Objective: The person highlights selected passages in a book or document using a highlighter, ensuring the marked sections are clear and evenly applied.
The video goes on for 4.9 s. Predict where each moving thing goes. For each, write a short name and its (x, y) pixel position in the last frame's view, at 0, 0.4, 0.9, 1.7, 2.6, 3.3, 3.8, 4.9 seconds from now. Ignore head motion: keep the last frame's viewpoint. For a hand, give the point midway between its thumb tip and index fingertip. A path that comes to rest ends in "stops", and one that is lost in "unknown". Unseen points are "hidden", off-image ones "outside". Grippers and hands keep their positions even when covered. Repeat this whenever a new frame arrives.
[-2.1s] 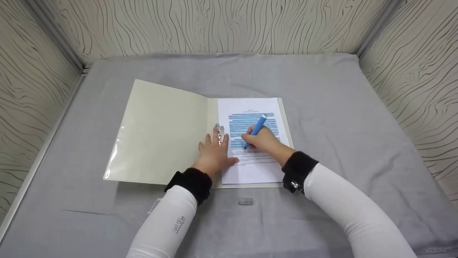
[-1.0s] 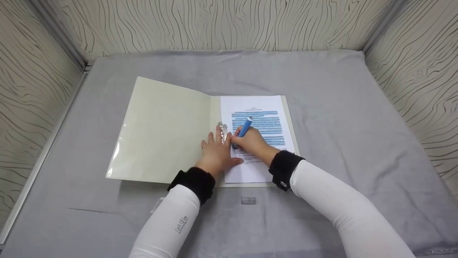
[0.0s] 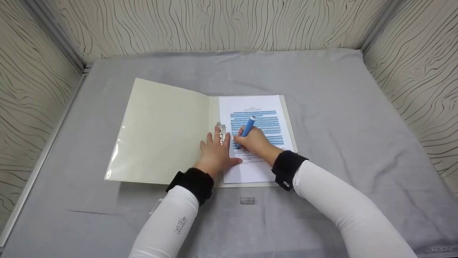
blue highlighter: (245, 132) (248, 131) (250, 131) (255, 131) (257, 131) (260, 131) (261, 130) (267, 130)
right hand: (242, 145) (244, 145) (246, 145) (250, 145) (253, 144) (255, 144) (257, 144) (262, 144)

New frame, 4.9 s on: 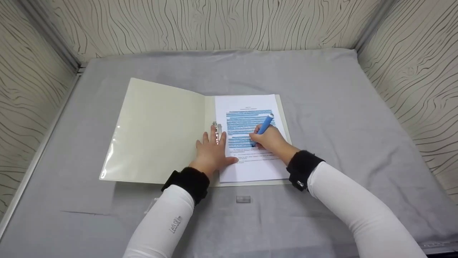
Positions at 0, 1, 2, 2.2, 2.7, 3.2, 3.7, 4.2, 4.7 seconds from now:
blue highlighter: (263, 129) (266, 129) (270, 129) (271, 129) (272, 128) (274, 128) (276, 129) (278, 129) (281, 129)
right hand: (258, 143) (262, 143) (266, 142) (267, 142) (268, 142) (269, 142) (271, 142) (274, 142) (275, 142)

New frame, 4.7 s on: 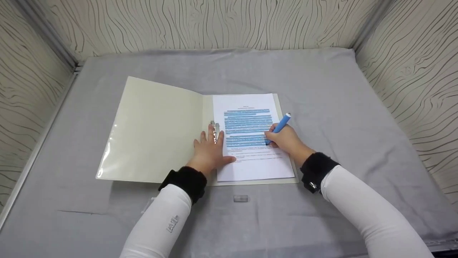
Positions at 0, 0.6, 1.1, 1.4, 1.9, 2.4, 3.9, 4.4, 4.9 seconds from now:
blue highlighter: (278, 128) (284, 125) (244, 131) (244, 131) (239, 132) (239, 132) (248, 132) stops
right hand: (273, 141) (273, 138) (239, 144) (238, 144) (236, 146) (236, 146) (244, 145) (247, 145) (248, 145)

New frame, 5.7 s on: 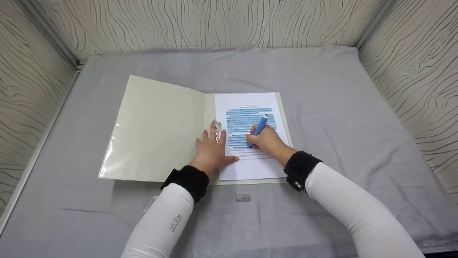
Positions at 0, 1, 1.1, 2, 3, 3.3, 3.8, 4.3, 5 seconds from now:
blue highlighter: (258, 130) (263, 130) (263, 130) (268, 130) (271, 130) (272, 130) (275, 130) (277, 130) (281, 130)
right hand: (254, 144) (259, 144) (260, 143) (264, 143) (268, 143) (269, 143) (271, 143) (273, 143) (276, 143)

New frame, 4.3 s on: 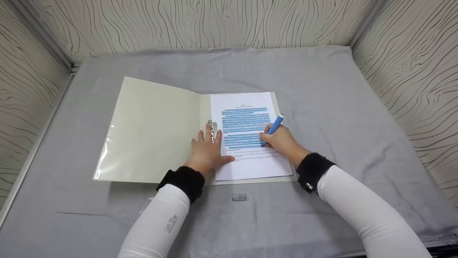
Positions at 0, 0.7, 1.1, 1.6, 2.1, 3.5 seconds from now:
blue highlighter: (273, 129) (276, 129) (277, 128) (279, 128) (282, 128) (288, 128)
right hand: (268, 142) (271, 142) (273, 142) (275, 142) (278, 141) (284, 141)

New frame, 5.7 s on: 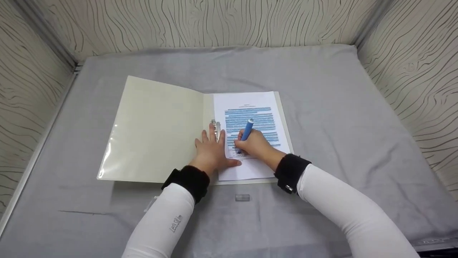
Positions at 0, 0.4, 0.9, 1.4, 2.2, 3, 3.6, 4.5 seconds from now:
blue highlighter: (245, 135) (249, 135) (251, 134) (255, 134) (259, 133) (262, 133) (264, 133) (267, 133)
right hand: (242, 149) (245, 149) (248, 149) (252, 148) (255, 148) (258, 147) (261, 147) (264, 146)

